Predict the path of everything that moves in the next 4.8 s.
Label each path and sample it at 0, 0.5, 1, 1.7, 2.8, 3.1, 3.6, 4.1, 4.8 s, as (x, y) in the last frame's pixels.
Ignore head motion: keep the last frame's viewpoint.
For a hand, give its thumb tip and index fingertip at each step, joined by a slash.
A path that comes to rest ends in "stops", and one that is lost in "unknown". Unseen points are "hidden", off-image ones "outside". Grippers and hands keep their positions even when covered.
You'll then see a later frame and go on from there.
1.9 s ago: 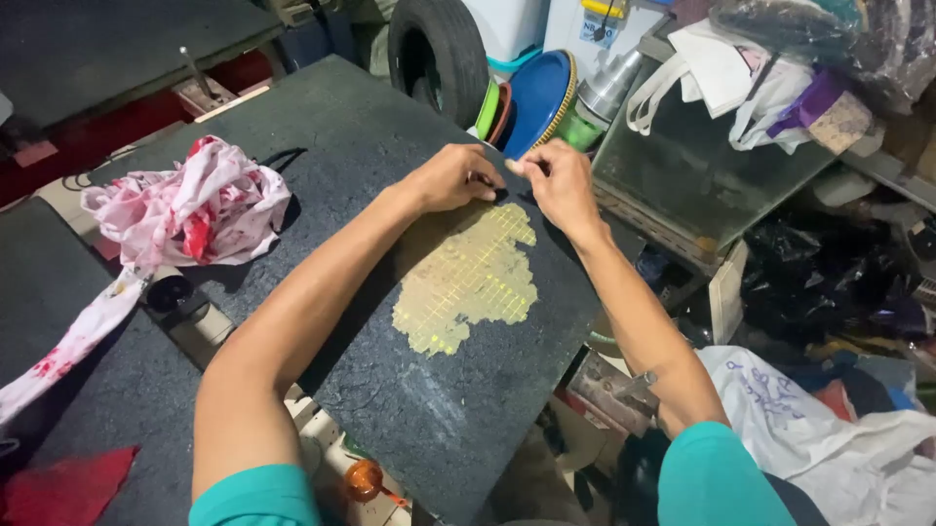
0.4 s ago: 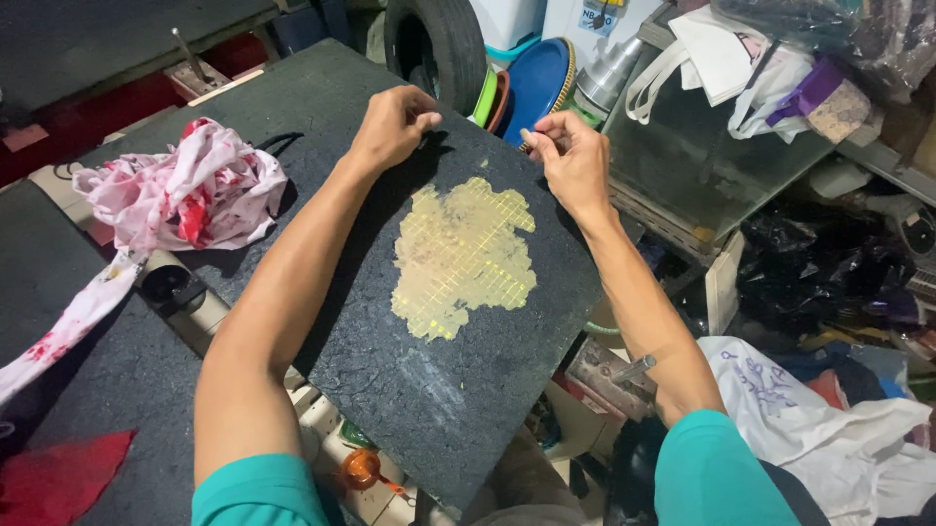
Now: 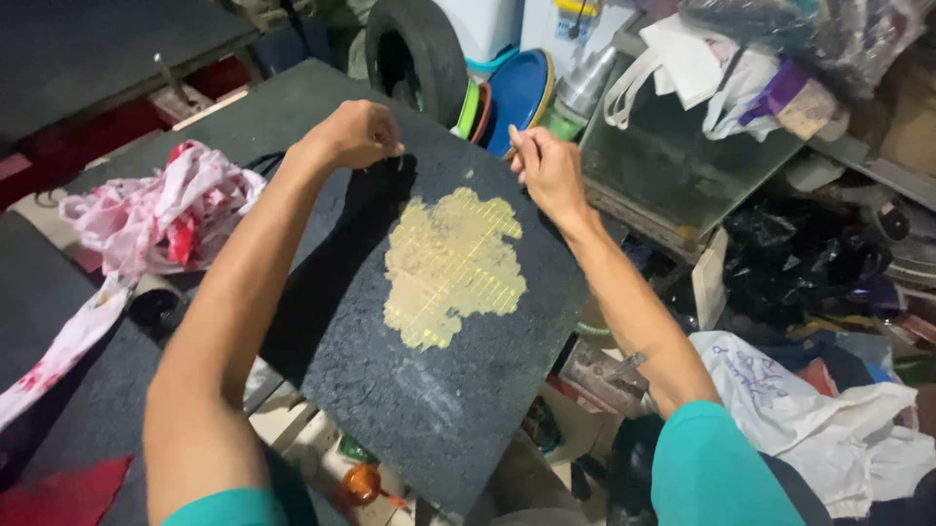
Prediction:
left hand: (392, 150)/(396, 141) (375, 170)/(371, 157) (374, 168)/(369, 155) (371, 168)/(366, 154) (372, 171)/(367, 156) (373, 172)/(369, 157) (373, 172)/(369, 156) (372, 173)/(368, 156) (465, 173)/(466, 169)
right hand: (516, 130)/(510, 146) (461, 192)/(460, 176) (448, 189)/(454, 182) (444, 185)/(454, 180) (442, 181)/(449, 174) (462, 125)/(474, 125) (467, 170)/(481, 147) (469, 191)/(469, 182) (479, 185)/(490, 188)

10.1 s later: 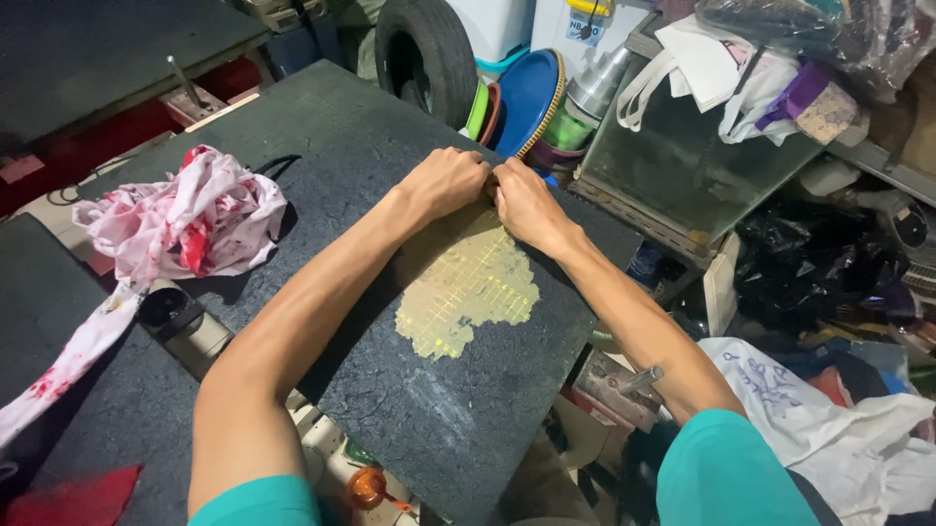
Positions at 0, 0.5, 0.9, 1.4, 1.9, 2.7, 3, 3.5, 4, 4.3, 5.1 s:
left hand: (478, 179)/(474, 178) (471, 152)/(465, 153) (465, 146)/(474, 149) (471, 153)/(473, 153) (488, 192)/(487, 158) (474, 184)/(475, 149) (477, 185)/(476, 150) (479, 189)/(487, 151) (475, 187)/(478, 140) (472, 182)/(474, 141) (488, 172)/(499, 157)
right hand: (498, 190)/(494, 180) (485, 201)/(492, 190) (493, 186)/(494, 190) (482, 186)/(492, 193) (492, 184)/(503, 190) (490, 194)/(495, 195) (490, 189)/(501, 194) (498, 189)/(506, 198) (484, 196)/(499, 197) (492, 194)/(501, 200) (500, 156)/(513, 151)

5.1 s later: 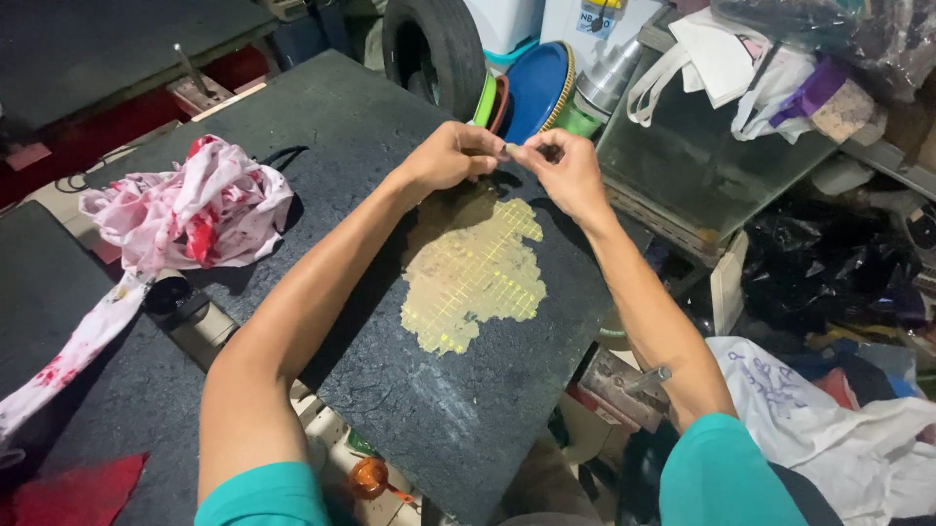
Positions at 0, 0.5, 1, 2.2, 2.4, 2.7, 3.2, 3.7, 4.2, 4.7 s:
small peeled scrap of adhesive residue: (507, 149) (515, 147) (524, 145) (527, 139) (526, 136) (523, 131) (518, 124) (524, 129) (529, 134) (532, 136)
left hand: (496, 165)/(508, 150) (525, 168)/(524, 149) (532, 152)/(535, 147) (532, 140)/(538, 139) (532, 135)/(534, 137) (525, 130)/(530, 130) (511, 117)/(519, 127) (522, 136)/(532, 136) (518, 121)/(536, 132) (516, 121)/(538, 128)
right hand: (509, 149)/(522, 144) (510, 143)/(527, 137) (522, 142)/(526, 131) (525, 136)/(527, 133) (525, 129)/(532, 123) (527, 130)/(524, 121) (526, 129)/(536, 125) (508, 144)/(522, 116) (515, 140)/(531, 124) (515, 144)/(532, 128)

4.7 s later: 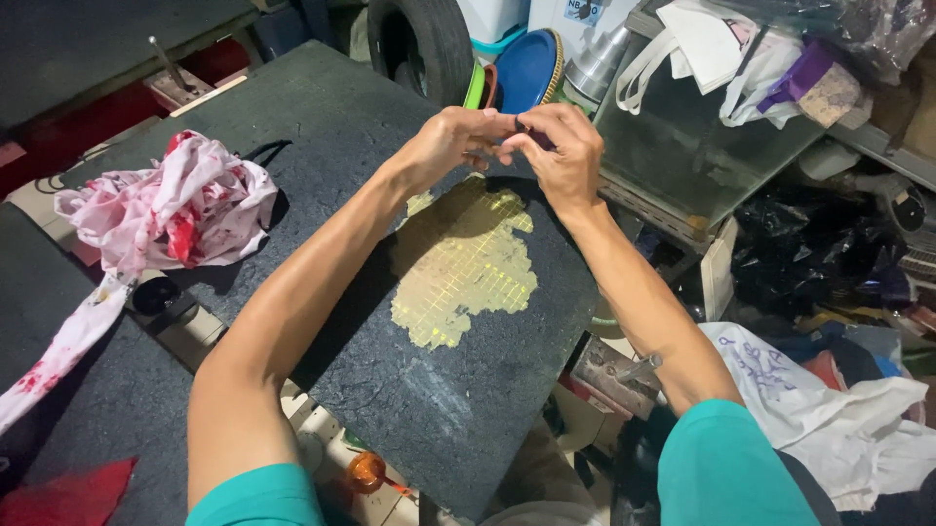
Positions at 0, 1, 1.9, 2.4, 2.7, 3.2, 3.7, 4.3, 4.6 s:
small peeled scrap of adhesive residue: (519, 126) (516, 145) hidden hidden hidden hidden hidden hidden hidden
left hand: (502, 110)/(526, 118) (449, 147)/(453, 146) (429, 139)/(435, 136) (432, 141)/(437, 131) (460, 148)/(467, 140) (466, 157)/(473, 147) (465, 156)/(472, 145) (487, 171)/(492, 163) (493, 171)/(492, 171)
right hand: (503, 135)/(519, 118) (504, 148)/(524, 147) (471, 184)/(473, 185) (480, 178)/(490, 186) (486, 176)/(498, 182) (485, 176)/(490, 170) (482, 181)/(490, 175) (507, 160)/(503, 144) (503, 139)/(510, 140)

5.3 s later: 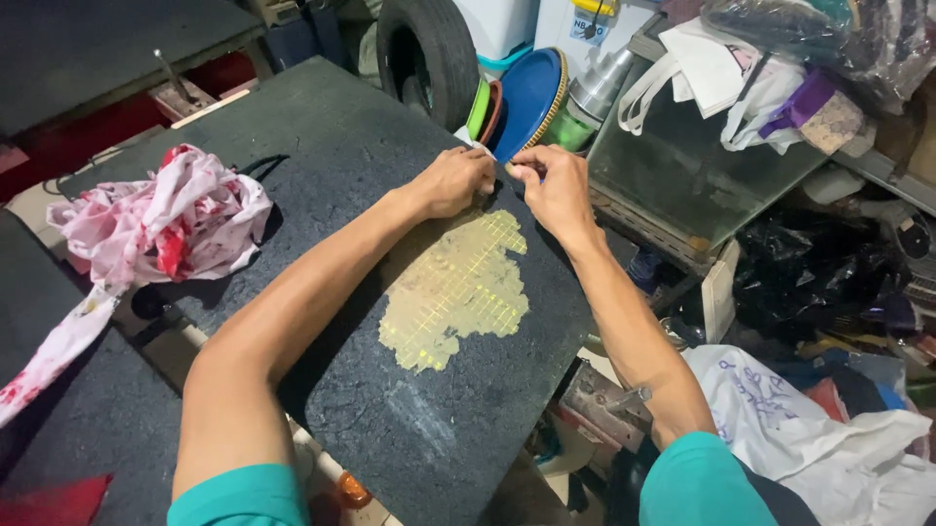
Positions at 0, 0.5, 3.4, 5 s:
left hand: (495, 186)/(486, 184) (469, 140)/(470, 127) unknown
right hand: (512, 166)/(511, 158) (486, 201)/(483, 180) (471, 182)/(480, 177) (470, 178)/(477, 187)

